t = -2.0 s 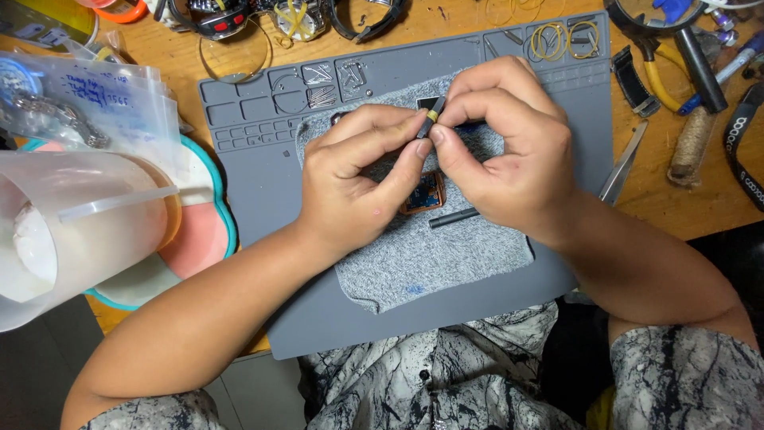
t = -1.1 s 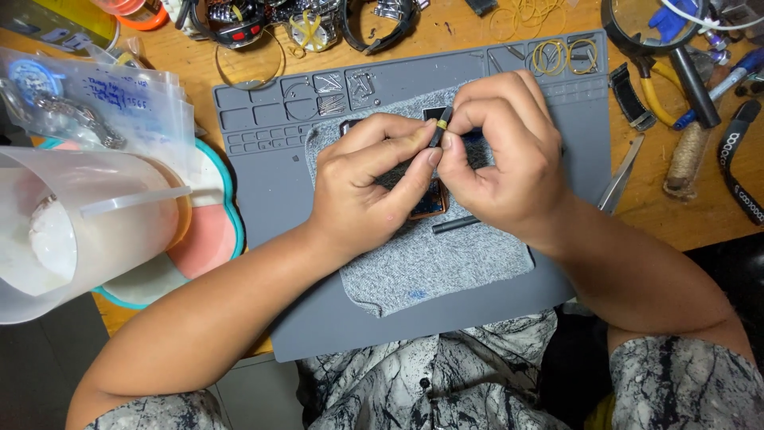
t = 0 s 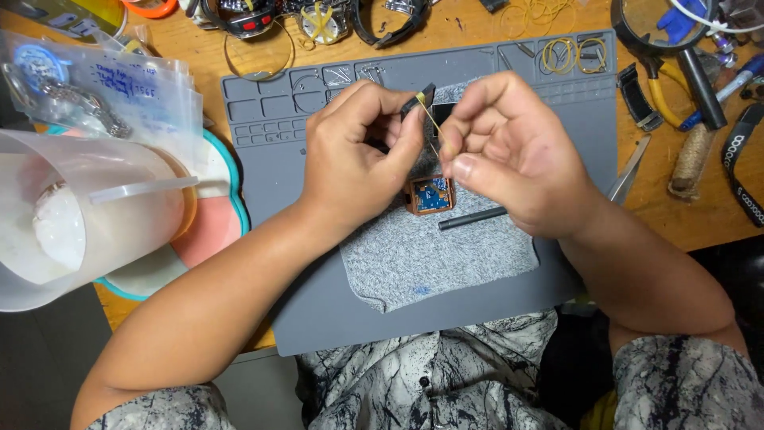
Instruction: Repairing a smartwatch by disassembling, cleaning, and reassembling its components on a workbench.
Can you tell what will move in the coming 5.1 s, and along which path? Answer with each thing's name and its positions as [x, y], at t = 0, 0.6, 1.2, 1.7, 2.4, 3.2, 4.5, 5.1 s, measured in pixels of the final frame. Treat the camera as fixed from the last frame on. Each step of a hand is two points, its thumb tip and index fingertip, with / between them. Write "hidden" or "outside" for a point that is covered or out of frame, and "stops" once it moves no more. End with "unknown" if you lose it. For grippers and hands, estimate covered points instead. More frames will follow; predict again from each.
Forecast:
small silver watch battery: [418, 100] [429, 106] [433, 131] [450, 236] [436, 128] [418, 105] [445, 187] [446, 138]
yellow rubber band: [430, 117] [446, 122] [435, 148] [458, 229] [436, 136] [422, 120] [440, 186] [455, 128]
left hand: [419, 111]/[415, 114] [429, 117]/[428, 121] [430, 138]/[440, 141] [442, 238]/[452, 243] [425, 130]/[447, 124] [414, 111]/[422, 100] [433, 188]/[452, 191] [437, 141]/[444, 141]
right hand: [456, 166]/[458, 123] [478, 183]/[481, 156] [440, 221]/[443, 221] [477, 314]/[471, 279] [430, 254]/[422, 207] [426, 223]/[427, 186] [469, 220]/[470, 195] [520, 128]/[480, 141]

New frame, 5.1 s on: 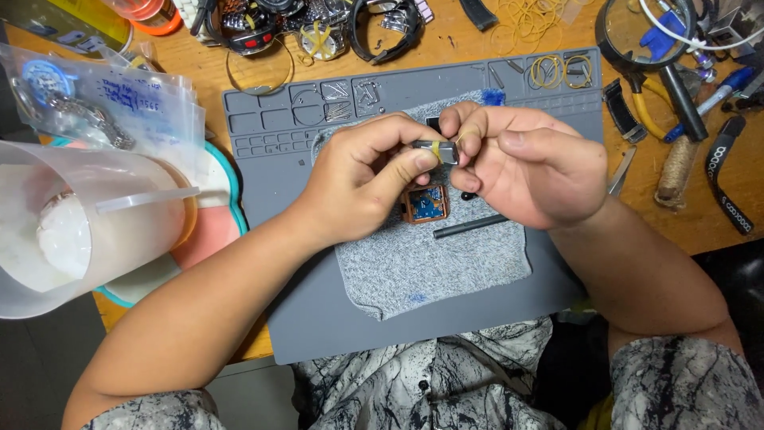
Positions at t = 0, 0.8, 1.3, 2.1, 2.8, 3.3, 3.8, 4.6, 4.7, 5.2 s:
small silver watch battery: [438, 152] [420, 132] [433, 144] [424, 152] [433, 159] [435, 160] [438, 159] [442, 178] [446, 165] [493, 91]
yellow rubber band: [446, 142] [441, 127] [427, 144] [420, 151] [435, 157] [435, 158] [440, 159] [443, 178] [447, 165] [496, 91]
copper smartwatch body with blue circuit board: [425, 203] [425, 203] [425, 203] [425, 203] [425, 203] [425, 203] [425, 203] [418, 203] [420, 203] [431, 171]
left hand: [430, 154]/[437, 154] [412, 137]/[425, 125] [392, 151]/[423, 130] [399, 158]/[403, 138] [433, 169]/[439, 156] [430, 162]/[429, 166] [432, 158]/[427, 172] [416, 237]/[389, 192] [419, 232]/[396, 186] [419, 176]/[447, 160]
right hand: [507, 142]/[470, 154] [553, 148]/[449, 122] [500, 180]/[435, 126] [448, 170]/[414, 138] [480, 142]/[432, 146] [431, 175]/[431, 145] [437, 177]/[435, 137] [451, 185]/[439, 175] [453, 175]/[442, 155] [494, 105]/[498, 78]

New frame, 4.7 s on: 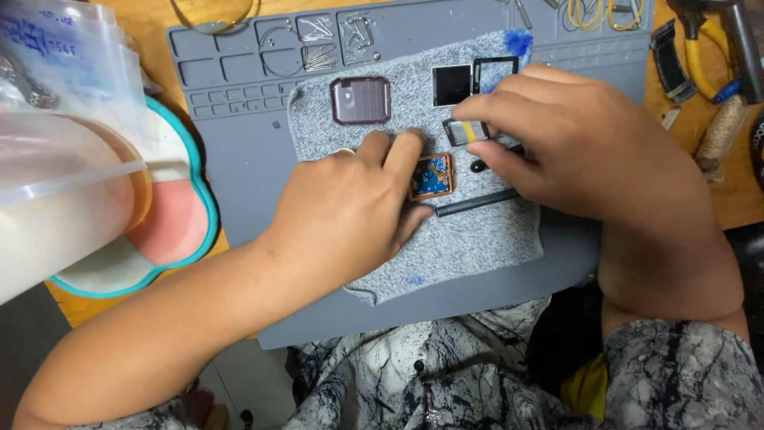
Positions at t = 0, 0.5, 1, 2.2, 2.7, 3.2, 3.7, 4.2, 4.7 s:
small silver watch battery: [467, 130] [541, 28] [473, 132] [483, 175] [422, 187] [443, 194] [430, 190] [430, 189] [420, 182]
yellow rubber band: [468, 130] [544, 28] [475, 132] [485, 176] [426, 188] [446, 195] [433, 192] [433, 191] [426, 184]
copper smartwatch body with blue circuit board: [430, 177] [451, 141] [436, 181] [427, 178] [418, 175] stops
left hand: [427, 211]/[402, 156] [436, 148]/[471, 125] [439, 159]/[449, 166] [396, 222]/[385, 154] [393, 212]/[424, 139] [398, 211]/[404, 154] stops
right hand: [475, 144]/[462, 117] [540, 49]/[553, 9] [483, 145]/[472, 109] [477, 213]/[491, 167] [418, 212]/[436, 180] [436, 224]/[453, 181] [428, 201]/[432, 183] [432, 209]/[437, 179] [422, 200]/[435, 176]

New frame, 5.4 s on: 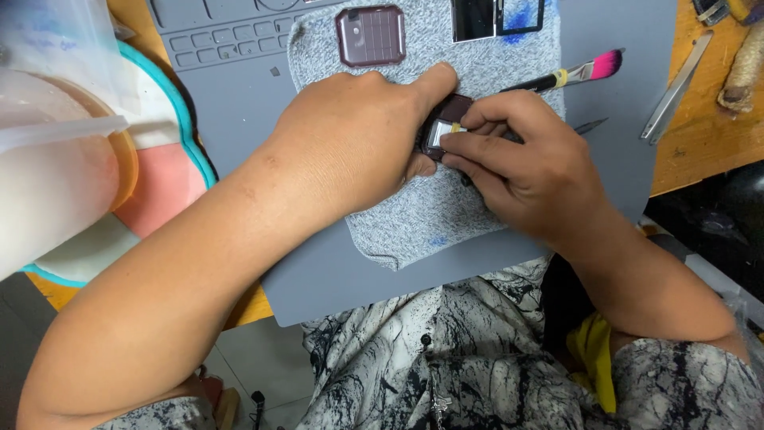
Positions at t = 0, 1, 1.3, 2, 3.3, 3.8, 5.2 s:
yellow rubber band: [455, 129] [460, 144] [460, 144] [460, 144] hidden hidden hidden
copper smartwatch body with blue circuit board: [446, 127] [460, 136] [460, 136] [460, 136] [442, 142] [439, 137] [503, 74]
dark maroon watch back cover: [370, 36] [370, 36] [380, 34] [454, 20] [445, 135] [443, 130] [496, 77]
left hand: [426, 168]/[423, 106] [429, 186]/[440, 85] [377, 98]/[354, 46] [472, 44]/[463, 71] [427, 30]/[432, 31] [421, 42]/[417, 10] [491, 112]/[490, 95]
right hand: [446, 155]/[445, 138] [531, 170]/[518, 96] [624, 148]/[674, 68] [492, 79]/outside [430, 178]/[440, 148] [429, 172]/[437, 136] [537, 30]/[529, 23]

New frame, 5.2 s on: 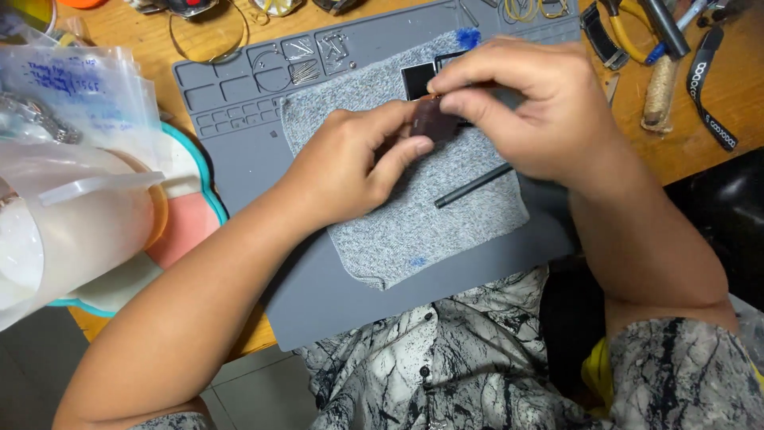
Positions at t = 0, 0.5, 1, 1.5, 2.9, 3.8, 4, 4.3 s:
copper smartwatch body with blue circuit board: [432, 118] [428, 155] [422, 155] [416, 156] stops
small LCD screen with white back: [418, 81] [418, 81] [418, 81] [415, 107] [400, 86] [400, 80] [405, 83] [407, 86]
black-framed watch front glass: [449, 62] [449, 62] [449, 62] [449, 62] [417, 65] [423, 78] [420, 83] [417, 86]
left hand: [425, 144]/[425, 133] [429, 174]/[417, 120] [425, 178]/[394, 145] [420, 117]/[414, 71] [418, 99]/[394, 39] [394, 78]/[389, 66] [398, 83]/[392, 73] [402, 85]/[395, 80]
right hand: [443, 88]/[437, 84] [437, 83]/[433, 46] [463, 48]/[443, 36] [433, 92]/[429, 79] [429, 89]/[421, 70] [429, 91]/[427, 44] [422, 98]/[423, 49] [421, 103]/[423, 52]

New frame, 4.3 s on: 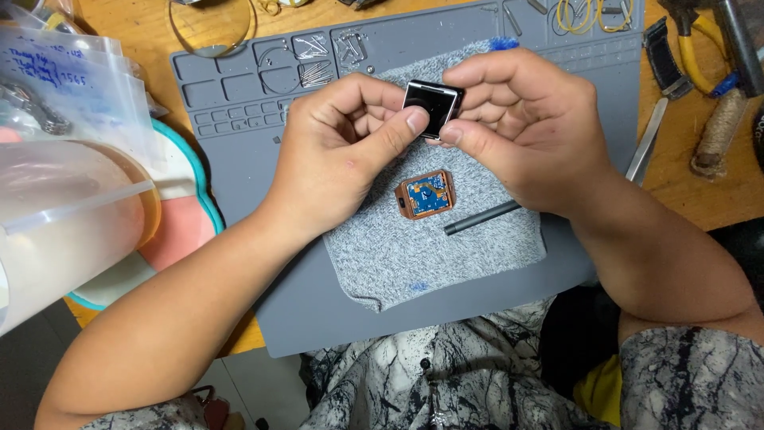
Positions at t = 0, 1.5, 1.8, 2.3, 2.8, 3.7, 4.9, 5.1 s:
small LCD screen with white back: [429, 109] [478, 98] [467, 101] [483, 86] [442, 131] [436, 150] [431, 130] [425, 118]
black-framed watch front glass: [439, 110] [433, 101] [438, 112] [428, 107] [426, 133] [434, 148] [432, 128] [426, 117]
left hand: [420, 119]/[413, 111] [419, 135]/[410, 130] [439, 159]/[426, 99] [416, 133]/[426, 69] [422, 160]/[444, 86] [423, 178]/[452, 103] [417, 148]/[445, 88] [418, 133]/[444, 83]
right hand: [441, 135]/[450, 79] [472, 112]/[495, 72] [464, 117]/[504, 65] [496, 92]/[528, 69] [468, 141]/[468, 154] [452, 162]/[453, 167] [443, 160]/[446, 148] [477, 137]/[450, 130]

